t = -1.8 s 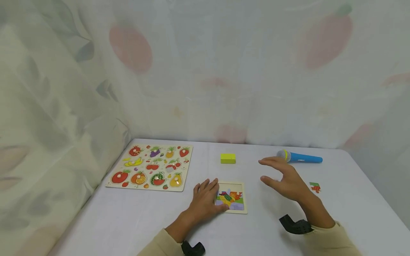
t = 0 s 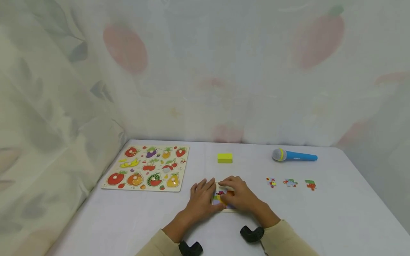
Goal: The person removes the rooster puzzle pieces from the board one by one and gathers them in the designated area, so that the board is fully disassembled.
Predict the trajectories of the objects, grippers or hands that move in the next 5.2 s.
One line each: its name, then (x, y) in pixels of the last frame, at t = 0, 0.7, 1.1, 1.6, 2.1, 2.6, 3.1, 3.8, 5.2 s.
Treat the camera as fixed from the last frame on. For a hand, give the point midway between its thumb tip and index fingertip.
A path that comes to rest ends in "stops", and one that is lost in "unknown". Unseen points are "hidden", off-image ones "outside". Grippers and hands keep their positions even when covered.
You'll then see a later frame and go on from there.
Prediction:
blue, maroon and green jigsaw piece: (218, 195) (219, 194) (219, 194) (219, 194) (220, 193) (231, 187) (240, 186) (262, 188) (280, 199)
right hand: (215, 191) (218, 193) (217, 194) (213, 196) (215, 194) (223, 188) (235, 187) (257, 189) (276, 200)

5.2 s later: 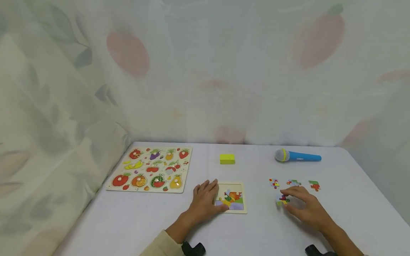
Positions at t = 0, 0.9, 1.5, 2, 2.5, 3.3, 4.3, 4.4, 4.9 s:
right hand: (279, 200) (277, 203) (279, 194) (270, 186) (249, 182) (227, 186) (223, 195) (223, 197) (226, 194)

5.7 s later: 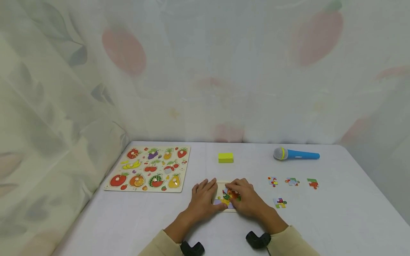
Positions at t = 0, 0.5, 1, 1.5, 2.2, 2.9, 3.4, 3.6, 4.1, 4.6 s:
multicolored rooster body jigsaw piece: (228, 194) (231, 191) (240, 188) (255, 187) (279, 190) (296, 194) (299, 201) stops
right hand: (223, 193) (227, 190) (238, 187) (253, 186) (278, 189) (294, 195) (297, 199) (297, 201) (298, 201) (295, 191)

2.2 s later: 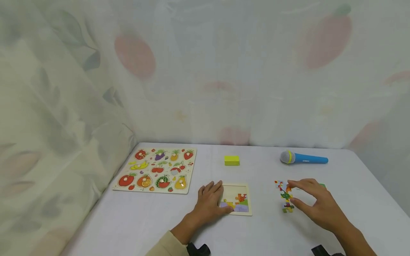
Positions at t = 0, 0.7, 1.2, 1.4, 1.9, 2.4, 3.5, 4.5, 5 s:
multicolored rooster body jigsaw piece: (286, 193) (304, 198) (307, 205) (307, 206) stops
right hand: (285, 192) (302, 199) (305, 204) (305, 205) (306, 206) (303, 195) (263, 182) (235, 191) (233, 197)

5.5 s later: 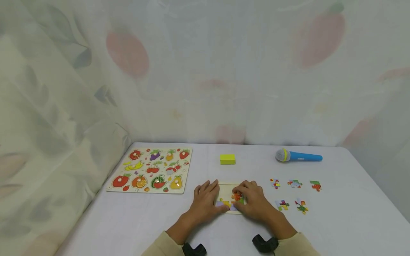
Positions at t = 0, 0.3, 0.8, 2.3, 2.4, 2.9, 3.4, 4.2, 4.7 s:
orange rooster tail jigsaw piece: (238, 197) (238, 196) (238, 197) (266, 188) (270, 187) (291, 187) (308, 192) (322, 201) (321, 205)
right hand: (229, 199) (230, 199) (232, 196) (264, 186) (268, 186) (290, 187) (308, 192) (321, 202) (321, 204)

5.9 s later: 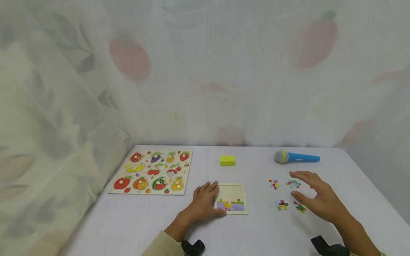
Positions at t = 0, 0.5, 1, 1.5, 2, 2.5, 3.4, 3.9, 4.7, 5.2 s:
purple and yellow corner jigsaw piece: (221, 206) (221, 206) (221, 206) (221, 206) (221, 206) (221, 206) (221, 204) (221, 204) (227, 198) (239, 195)
right hand: (287, 185) (267, 180) (242, 181) (224, 187) (218, 195) (217, 202) (219, 202) (216, 202) (222, 196) (236, 195)

